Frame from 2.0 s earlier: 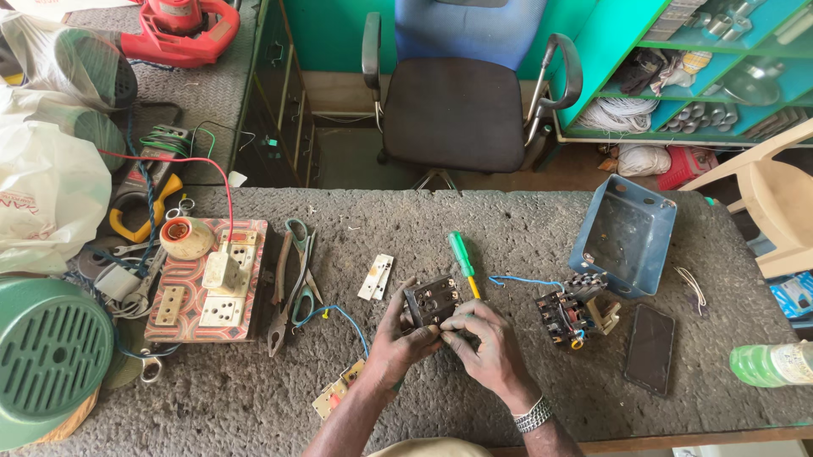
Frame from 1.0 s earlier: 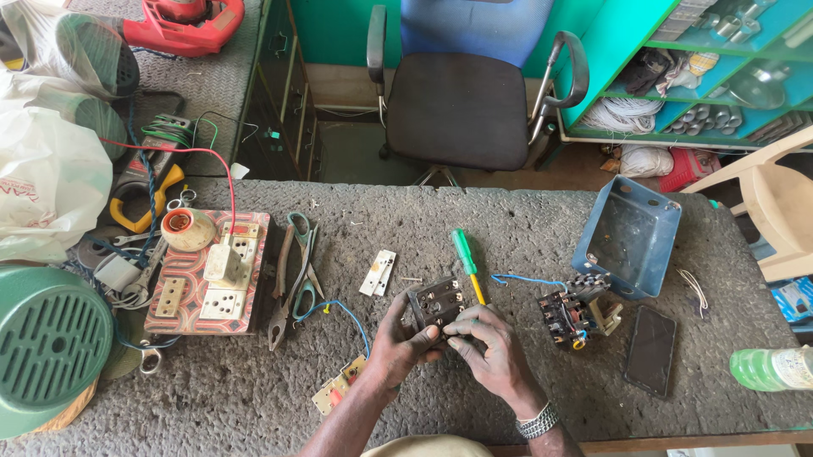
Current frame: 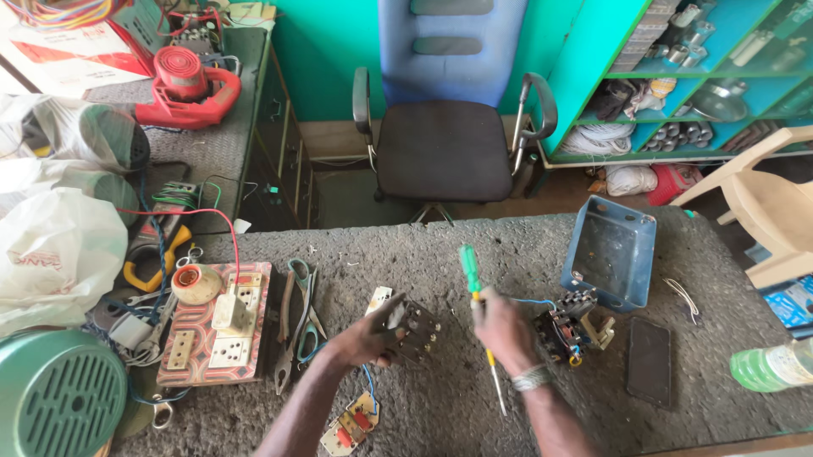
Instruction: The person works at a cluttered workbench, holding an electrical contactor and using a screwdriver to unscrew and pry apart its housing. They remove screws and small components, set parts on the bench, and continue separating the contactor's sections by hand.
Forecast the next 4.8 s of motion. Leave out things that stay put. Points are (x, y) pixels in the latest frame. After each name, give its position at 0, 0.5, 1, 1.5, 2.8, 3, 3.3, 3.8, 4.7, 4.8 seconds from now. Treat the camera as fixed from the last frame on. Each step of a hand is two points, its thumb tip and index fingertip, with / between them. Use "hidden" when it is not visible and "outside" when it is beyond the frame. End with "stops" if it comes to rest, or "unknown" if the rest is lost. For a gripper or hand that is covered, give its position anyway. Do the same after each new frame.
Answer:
green and yellow screwdriver: (484, 330) (499, 334) (481, 386) (483, 383) (483, 387) (485, 386) (488, 385) (494, 387) (491, 376) (488, 374)
left hand: (402, 334)/(402, 292) (396, 312)/(392, 299) (408, 336)/(396, 296) (419, 343)/(406, 305) (407, 347)/(407, 327) (409, 348)/(408, 326) (409, 346)/(406, 324) (410, 347)/(409, 323) (406, 344)/(403, 325) (403, 344)/(401, 323)
right hand: (473, 302)/(480, 303) (511, 363)/(506, 357) (508, 418)/(490, 383) (508, 412)/(492, 377) (509, 421)/(493, 386) (514, 422)/(499, 381) (520, 417)/(510, 403) (538, 421)/(516, 399) (536, 412)/(527, 384) (529, 409)/(520, 378)

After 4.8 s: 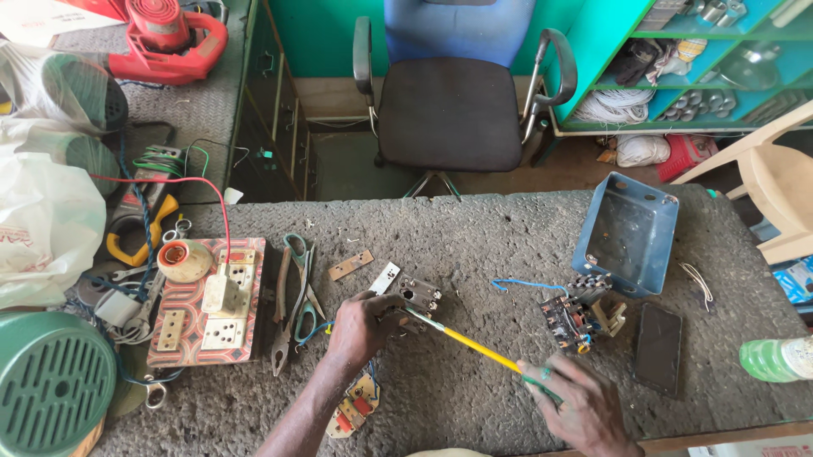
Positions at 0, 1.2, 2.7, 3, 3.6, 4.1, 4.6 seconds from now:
right hand: (528, 388)/(521, 357) (531, 379)/(532, 356) (534, 381)/(533, 354) (536, 383)/(535, 356) (542, 375)/(540, 352) (554, 380)/(549, 369) (537, 386)/(536, 372)

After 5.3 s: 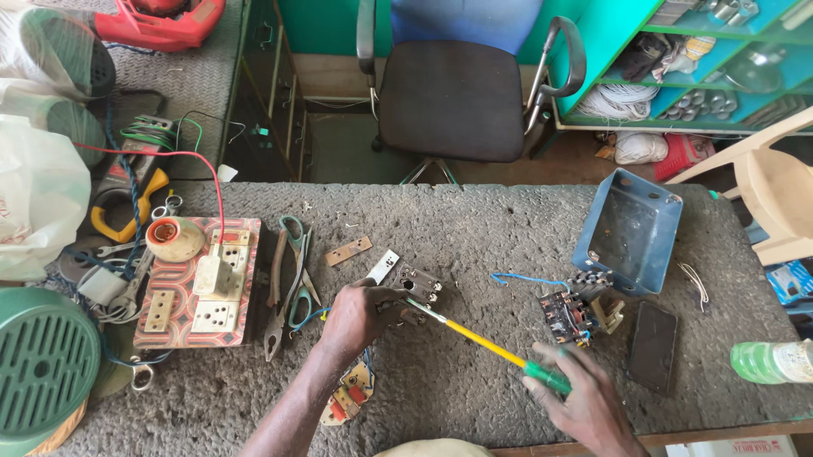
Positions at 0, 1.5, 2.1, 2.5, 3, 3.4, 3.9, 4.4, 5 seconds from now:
green and yellow screwdriver: (492, 347) (490, 342) (485, 347) (484, 340) (482, 330) (481, 328) (481, 324) (483, 322) (490, 322)
left hand: (405, 312)/(404, 292) (404, 313)/(404, 292) (400, 311)/(397, 293) (399, 309)/(398, 292) (399, 268)/(409, 265) (404, 273)/(410, 267) (405, 272)/(410, 266) (405, 272)/(411, 267) (403, 278)/(414, 267)
right hand: (533, 384)/(540, 348) (529, 376)/(522, 351) (524, 378)/(512, 335) (514, 360)/(517, 347) (506, 353)/(508, 338) (505, 352)/(506, 336) (503, 346)/(505, 332) (506, 343)/(507, 327) (503, 332)/(503, 327)

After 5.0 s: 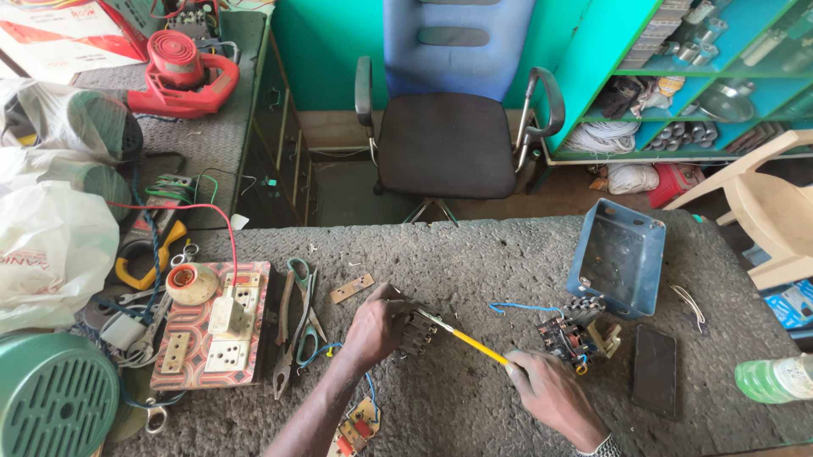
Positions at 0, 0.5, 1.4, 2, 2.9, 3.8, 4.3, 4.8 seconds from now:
green and yellow screwdriver: (495, 355) (507, 347) (509, 344) (513, 331) (505, 356) (507, 338) (503, 354) (502, 349)
right hand: (509, 365)/(509, 360) (512, 350)/(515, 344) (490, 342)/(490, 334) (481, 325)/(486, 327) (462, 338)/(469, 333) (463, 325)/(458, 326) (457, 330)/(458, 325) (455, 330)/(455, 325)

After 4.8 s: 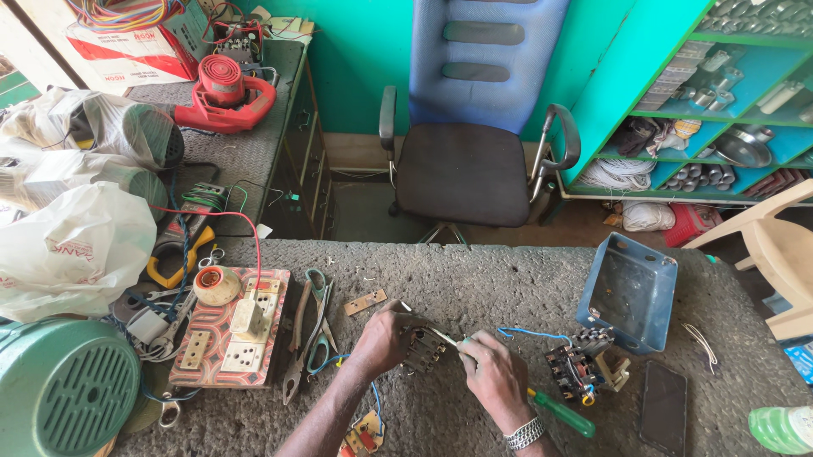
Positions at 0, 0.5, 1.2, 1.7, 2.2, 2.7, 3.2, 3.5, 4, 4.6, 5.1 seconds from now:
right hand: (462, 353)/(462, 349) (463, 345)/(462, 344) (461, 350)/(456, 348) (462, 354)/(451, 347) (503, 379)/(486, 354) (502, 375)/(483, 350) (500, 381)/(485, 354) (498, 377)/(487, 360) (488, 370)/(485, 358) stops

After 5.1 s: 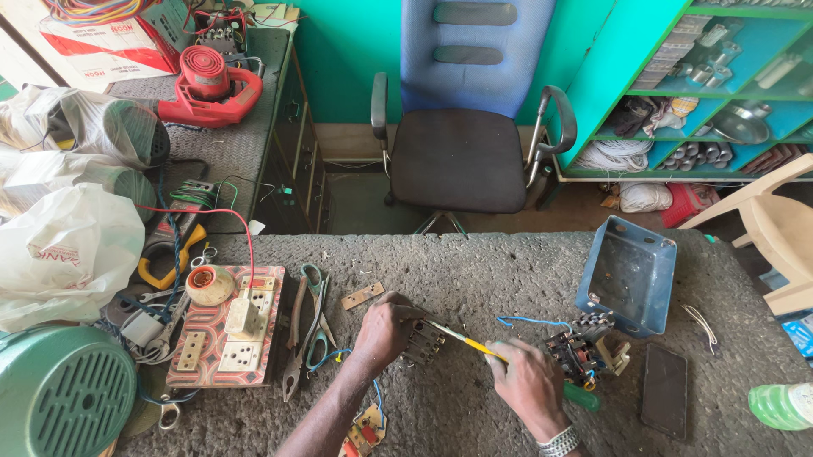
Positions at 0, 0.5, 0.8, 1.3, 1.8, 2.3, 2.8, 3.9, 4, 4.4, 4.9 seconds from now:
green and yellow screwdriver: (508, 361) (501, 372) (500, 375) (507, 364) (510, 359) (512, 357) (508, 365) (507, 377) (516, 386) (533, 408) (495, 399)
left hand: (414, 320)/(425, 313) (413, 321)/(424, 312) (411, 320)/(424, 313) (412, 318)/(423, 313) (412, 318)/(423, 312) (413, 318)/(424, 312) (412, 319)/(422, 313) (413, 322)/(418, 298) (406, 359)/(421, 305) (407, 357)/(412, 334) (405, 359)/(403, 338)
right hand: (489, 356)/(489, 344) (474, 350)/(476, 343) (475, 354)/(476, 354) (475, 344)/(477, 348) (477, 346)/(482, 345) (474, 343)/(476, 342) (459, 339)/(462, 332) (475, 354)/(477, 343) (484, 366)/(484, 352) (510, 401)/(513, 383) (482, 397)/(479, 380)

